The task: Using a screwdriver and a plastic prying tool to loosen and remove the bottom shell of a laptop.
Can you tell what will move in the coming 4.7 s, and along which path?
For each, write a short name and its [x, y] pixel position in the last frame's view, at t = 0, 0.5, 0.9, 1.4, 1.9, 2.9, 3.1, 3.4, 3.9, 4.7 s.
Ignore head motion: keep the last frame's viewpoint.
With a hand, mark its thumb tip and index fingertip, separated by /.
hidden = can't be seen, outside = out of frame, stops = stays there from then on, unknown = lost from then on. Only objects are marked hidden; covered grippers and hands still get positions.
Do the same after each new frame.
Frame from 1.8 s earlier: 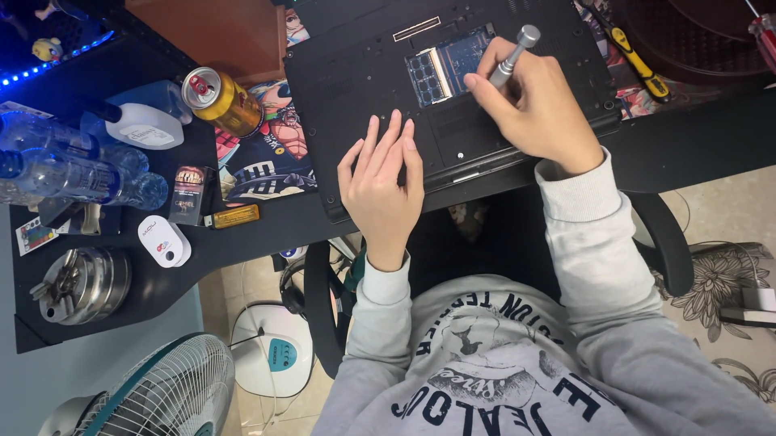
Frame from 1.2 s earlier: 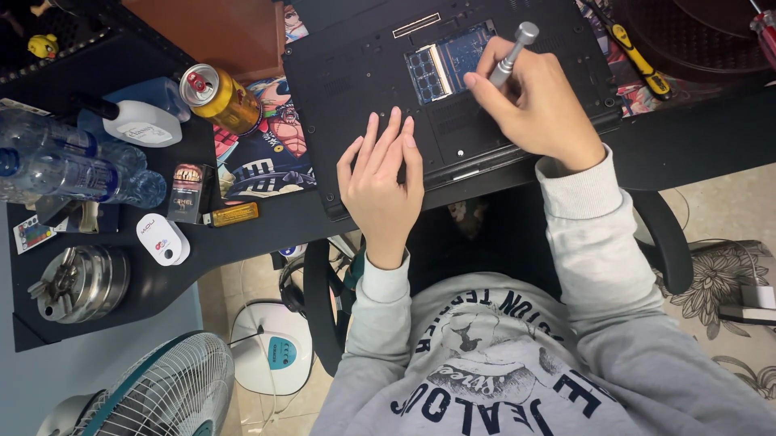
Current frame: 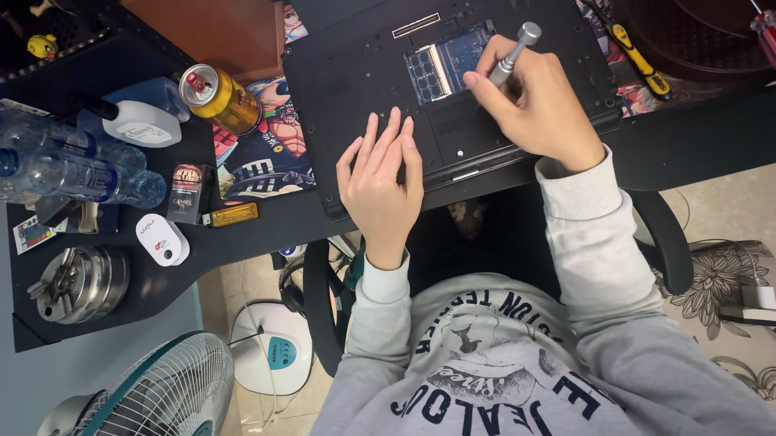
left hand: [405, 140]/[413, 123] [405, 140]/[413, 123] [405, 140]/[413, 123] [405, 140]/[413, 123] [405, 140]/[413, 123] [406, 139]/[414, 122] [406, 139]/[414, 122] [405, 139]/[413, 122] [406, 139]/[414, 122] [387, 140]/[388, 106]
right hand: [465, 76]/[483, 92] [463, 80]/[483, 94] [464, 82]/[482, 97] [462, 82]/[481, 95] [463, 80]/[480, 94] [460, 88]/[479, 99] stops

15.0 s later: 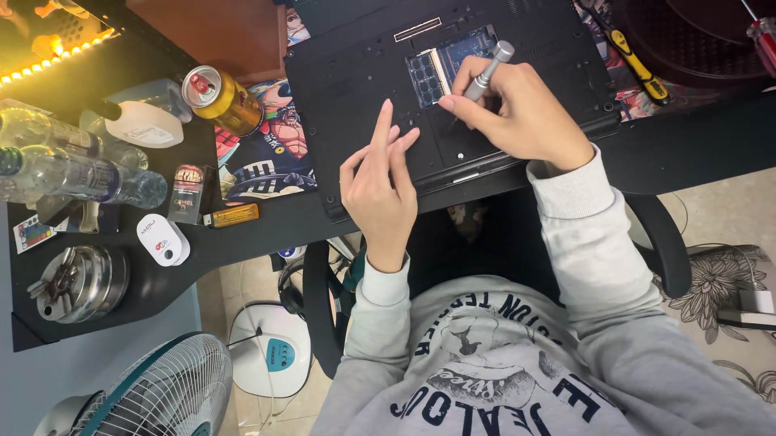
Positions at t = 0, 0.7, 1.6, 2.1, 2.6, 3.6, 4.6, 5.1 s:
left hand: [394, 141]/[390, 110] [387, 145]/[385, 108] stops

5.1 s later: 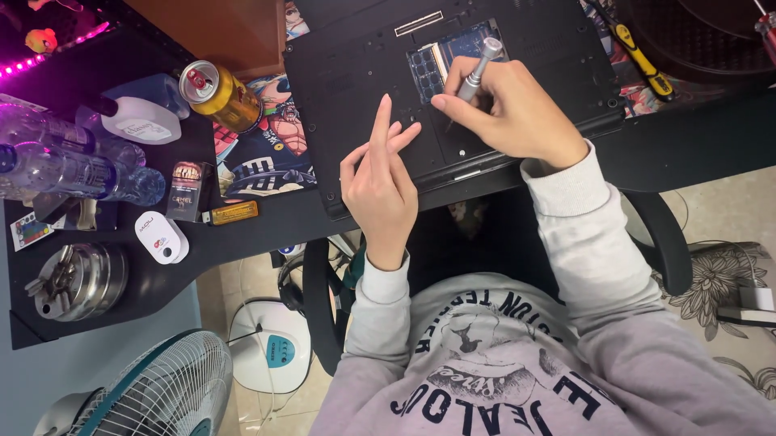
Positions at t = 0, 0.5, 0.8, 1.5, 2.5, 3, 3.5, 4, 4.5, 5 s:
silver precision screwdriver: [473, 80] [473, 81] [474, 80] [473, 82] [685, 66] [659, 92] [632, 88] [626, 100] stops
left hand: [383, 145]/[389, 104] [383, 146]/[388, 106] [382, 146]/[389, 106] [383, 146]/[389, 107] [327, 179]/[314, 149] [356, 202]/[303, 131] [366, 208]/[304, 136] stops
right hand: [434, 99]/[456, 110] [435, 99]/[457, 110] [436, 98]/[455, 107] [433, 103]/[456, 108] [675, 40]/[670, 53] [645, 87]/[647, 71] [642, 94]/[627, 70] [755, 81]/[739, 77] [704, 84]/[709, 84] [655, 94]/[677, 91]

